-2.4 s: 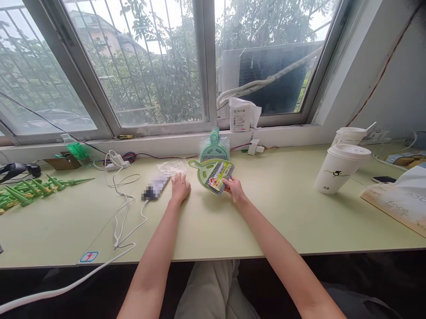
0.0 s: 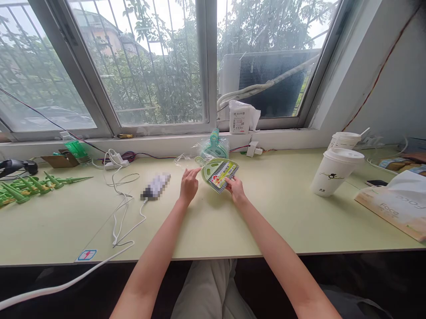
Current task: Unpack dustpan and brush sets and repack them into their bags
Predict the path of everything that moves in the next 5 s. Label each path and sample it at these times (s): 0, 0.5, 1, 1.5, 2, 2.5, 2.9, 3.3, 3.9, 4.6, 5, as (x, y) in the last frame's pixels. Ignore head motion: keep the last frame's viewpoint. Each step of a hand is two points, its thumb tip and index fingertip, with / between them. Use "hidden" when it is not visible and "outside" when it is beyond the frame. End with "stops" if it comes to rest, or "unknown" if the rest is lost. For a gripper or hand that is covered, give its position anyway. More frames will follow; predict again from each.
clear plastic bag: (198, 159) (202, 160) (208, 162) (208, 161) (208, 160) (208, 160) (208, 159) (211, 159) (210, 162) stops
left hand: (194, 180)/(203, 169) (192, 170)/(179, 163) (212, 178)/(215, 176) (212, 181)/(213, 175) (207, 178)/(207, 174) (210, 177)/(213, 174) (207, 173)/(216, 173) (212, 176)/(218, 176) (213, 182)/(212, 175) (213, 179)/(209, 173) (217, 179)/(211, 172)

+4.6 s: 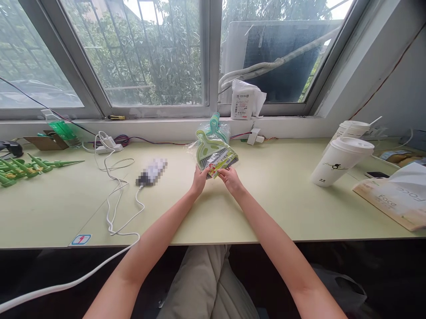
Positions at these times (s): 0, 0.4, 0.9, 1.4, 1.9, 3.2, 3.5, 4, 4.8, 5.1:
light green dustpan: (213, 152) (215, 154) (218, 154) (218, 155) (219, 154) (220, 152) (221, 153) (223, 153) (215, 154) (215, 154)
small green brush with grey bristles: (214, 156) (216, 156) (218, 157) (219, 157) (220, 156) (221, 155) (221, 156) (224, 156) (217, 156) (216, 155)
clear plastic bag: (210, 149) (211, 150) (214, 151) (214, 151) (214, 150) (217, 149) (219, 150) (221, 151) (215, 154) (214, 154)
left hand: (211, 167)/(207, 160) (216, 167)/(210, 159) (213, 168)/(205, 157) (211, 168)/(213, 167) (216, 171)/(222, 171) (213, 173)/(221, 166) (212, 173)/(221, 169) (206, 160)/(198, 152) (209, 164)/(207, 157) (209, 163)/(206, 158)
right hand: (218, 169)/(222, 165) (218, 169)/(222, 165) (219, 168)/(225, 164) (218, 168)/(224, 165) (219, 168)/(224, 165) (223, 165)/(227, 162) (223, 166)/(228, 164) (224, 165)/(230, 164) (220, 166)/(223, 161) (218, 169)/(222, 162)

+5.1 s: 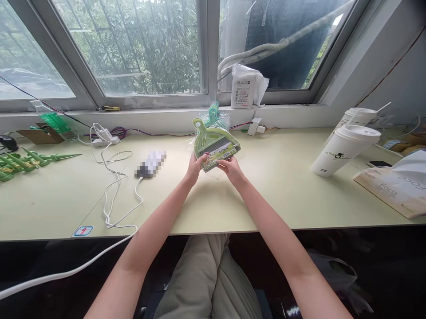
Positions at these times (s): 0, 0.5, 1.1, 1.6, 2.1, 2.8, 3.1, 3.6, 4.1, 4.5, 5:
light green dustpan: (214, 144) (215, 146) (214, 146) (201, 148) (202, 149) (208, 151) (210, 152) (212, 149) (210, 136) stops
small green brush with grey bristles: (215, 146) (216, 146) (215, 148) (201, 150) (203, 151) (209, 152) (210, 153) (212, 152) (210, 139) (209, 137) (209, 135)
yellow-green printed label card: (218, 154) (219, 153) (217, 155) (203, 157) (202, 158) (210, 160) (211, 161) (211, 158) (209, 144) (209, 142) (209, 141)
clear plastic bag: (213, 144) (213, 146) (213, 147) (200, 152) (201, 151) (208, 151) (209, 152) (212, 148) (210, 135) stops
left hand: (208, 155)/(205, 149) (211, 158)/(205, 148) (208, 159)/(204, 149) (193, 156)/(195, 151) (194, 156)/(197, 154) (202, 168)/(204, 155) (201, 158)/(205, 155) (199, 157)/(198, 155) (198, 145)/(197, 141) (199, 141)/(198, 139) (197, 138)/(191, 136)
right hand: (217, 160)/(221, 153) (218, 158)/(222, 153) (221, 154)/(222, 154) (227, 160)/(226, 149) (223, 157)/(217, 152) (225, 155)/(226, 153) (222, 158)/(225, 153) (225, 156)/(228, 157) (225, 146)/(227, 142) (223, 143)/(228, 132) (223, 140)/(232, 130)

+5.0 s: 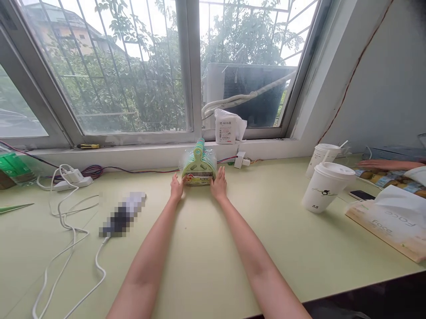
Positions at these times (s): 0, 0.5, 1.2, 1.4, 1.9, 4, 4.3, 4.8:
light green dustpan: (198, 171) (198, 173) (198, 173) (198, 173) (197, 175) (217, 191) (214, 192) (201, 194)
small green brush with grey bristles: (198, 173) (199, 175) (199, 175) (199, 175) (198, 176) (218, 190) (215, 191) (201, 194)
yellow-green printed label card: (197, 179) (198, 180) (198, 180) (198, 180) (197, 182) (223, 199) (218, 201) (234, 195)
clear plastic bag: (198, 169) (198, 171) (198, 171) (198, 171) (197, 173) hidden (152, 187) (154, 183)
left hand: (185, 177)/(178, 173) (173, 188)/(172, 184) (176, 197)/(175, 192) (175, 198)/(174, 191) (173, 196)/(174, 192) unknown
right hand: (212, 178)/(220, 167) (227, 183)/(231, 175) (221, 189)/(222, 185) (219, 184)/(220, 181) (213, 180)/(215, 177) (224, 195)/(229, 192) (223, 197)/(226, 193) (239, 190)/(233, 195)

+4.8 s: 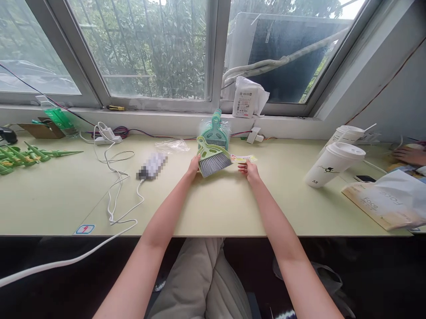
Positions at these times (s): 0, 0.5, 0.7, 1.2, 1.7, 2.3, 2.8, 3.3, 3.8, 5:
light green dustpan: (212, 159) (227, 158) (227, 163) (207, 169) (208, 172) (237, 178) (234, 180) (230, 170) (211, 156) (219, 156)
small green brush with grey bristles: (212, 159) (225, 160) (230, 162) (245, 173) (245, 177) (239, 175) (236, 177) (231, 171) (213, 156) (220, 156)
yellow-green printed label card: (243, 159) (260, 162) (260, 162) (260, 162) (260, 162) (260, 162) (260, 162) (260, 162) (240, 169) (229, 158)
left hand: (201, 153)/(204, 157) (220, 155)/(222, 157) (222, 156)/(226, 161) (196, 160)/(195, 165) (197, 162)/(195, 166) (222, 173)/(223, 171) (213, 170)/(217, 174) (230, 168)/(228, 160) (208, 159)/(207, 155) (218, 163)/(214, 153)
right hand: (247, 160)/(240, 163) (230, 157)/(229, 157) (237, 155)/(234, 160) (245, 159)/(244, 163) (240, 171)/(244, 170) (229, 171)/(229, 170) (226, 173)/(227, 172) (231, 159)/(232, 160) (237, 167)/(238, 166) (226, 160)/(230, 153)

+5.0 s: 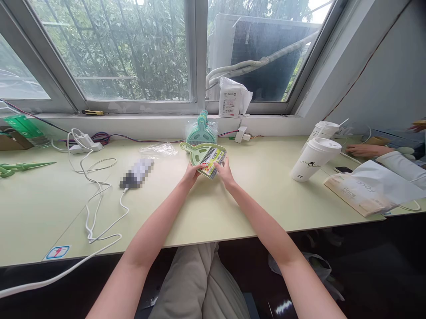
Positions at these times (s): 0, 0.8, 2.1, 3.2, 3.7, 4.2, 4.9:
light green dustpan: (206, 159) (213, 159) (216, 160) (211, 156) (211, 160) (209, 152) (219, 145)
small green brush with grey bristles: (208, 158) (213, 158) (218, 159) (211, 156) (212, 159) (211, 154) (221, 147)
yellow-green printed label card: (214, 161) (217, 161) (222, 161) (215, 159) (215, 161) (215, 157) (225, 151)
clear plastic bag: (159, 150) (159, 151) (165, 163) (172, 137) (193, 146) (200, 145) (217, 142)
left hand: (206, 166)/(202, 155) (181, 166)/(176, 157) (178, 163)/(181, 161) (181, 160)/(186, 145) (196, 164)/(205, 151) (192, 149)/(189, 146) (219, 164)/(224, 161)
right hand: (214, 162)/(218, 154) (219, 163)/(221, 160) (224, 163)/(225, 160) (218, 160)/(219, 157) (214, 162)/(217, 159) (217, 160)/(218, 158) (223, 155)/(226, 155)

